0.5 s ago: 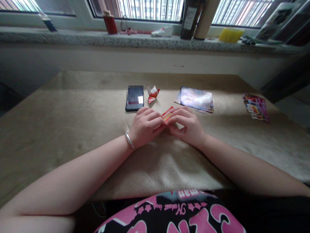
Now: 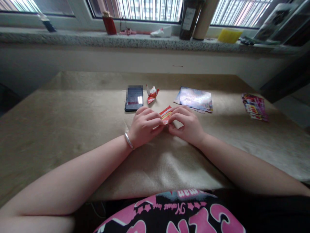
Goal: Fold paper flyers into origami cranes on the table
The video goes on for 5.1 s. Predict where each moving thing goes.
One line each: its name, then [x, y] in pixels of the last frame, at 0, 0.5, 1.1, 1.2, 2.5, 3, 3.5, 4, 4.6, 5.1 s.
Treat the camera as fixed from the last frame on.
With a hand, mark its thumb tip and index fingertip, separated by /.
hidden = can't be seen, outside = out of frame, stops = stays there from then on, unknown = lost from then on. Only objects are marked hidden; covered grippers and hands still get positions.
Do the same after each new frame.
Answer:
left hand: [166, 124]/[162, 127] [164, 123]/[161, 126] [159, 119]/[160, 118] [158, 118]/[159, 117] [154, 120]/[160, 109] [159, 126]/[164, 108] [158, 121]/[160, 126] [162, 132]/[167, 128] [164, 135]/[168, 128] [163, 134]/[169, 126]
right hand: [171, 124]/[170, 126] [174, 121]/[173, 122] [176, 118]/[175, 120] [176, 119]/[175, 120] [174, 118]/[171, 107] [177, 117]/[176, 118] [179, 123]/[176, 124] [174, 128]/[173, 126] [173, 120]/[173, 120] [174, 116]/[177, 106]

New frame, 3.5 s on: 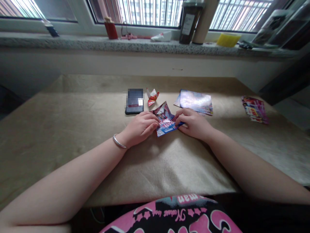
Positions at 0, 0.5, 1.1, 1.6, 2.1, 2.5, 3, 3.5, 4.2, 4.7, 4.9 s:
left hand: [158, 124]/[161, 128] [162, 135]/[167, 131] [164, 138]/[168, 131] [164, 137]/[169, 129] [164, 134]/[169, 130] [164, 136]/[170, 128] [164, 137]/[173, 126] [165, 134]/[169, 127] [165, 136]/[170, 112] [162, 131]/[169, 107] [162, 129]/[170, 108]
right hand: [179, 126]/[177, 127] [174, 131]/[173, 129] [173, 123]/[173, 123] [174, 119]/[177, 108] [173, 118]/[176, 113] [173, 119]/[175, 113] [174, 117]/[176, 111] [174, 118]/[175, 112] [173, 125]/[170, 119] [175, 128]/[170, 121] [170, 128]/[169, 121]

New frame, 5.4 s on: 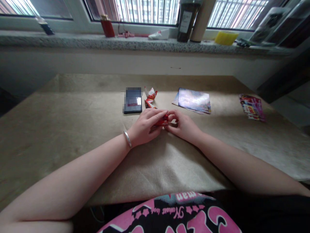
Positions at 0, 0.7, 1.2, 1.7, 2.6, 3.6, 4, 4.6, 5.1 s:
left hand: [161, 126]/[170, 113] [160, 121]/[164, 109] [160, 133]/[172, 115] [162, 135]/[167, 126] [163, 138]/[170, 126] [162, 137]/[169, 127] [161, 137]/[167, 129] [165, 135]/[167, 111] [163, 130]/[166, 109]
right hand: [166, 127]/[165, 118] [169, 121]/[169, 116] [169, 121]/[168, 112] [175, 118]/[170, 106] [173, 122]/[171, 125] [172, 119]/[174, 111] [171, 118]/[175, 107] [169, 124]/[169, 118] [170, 126]/[166, 124]

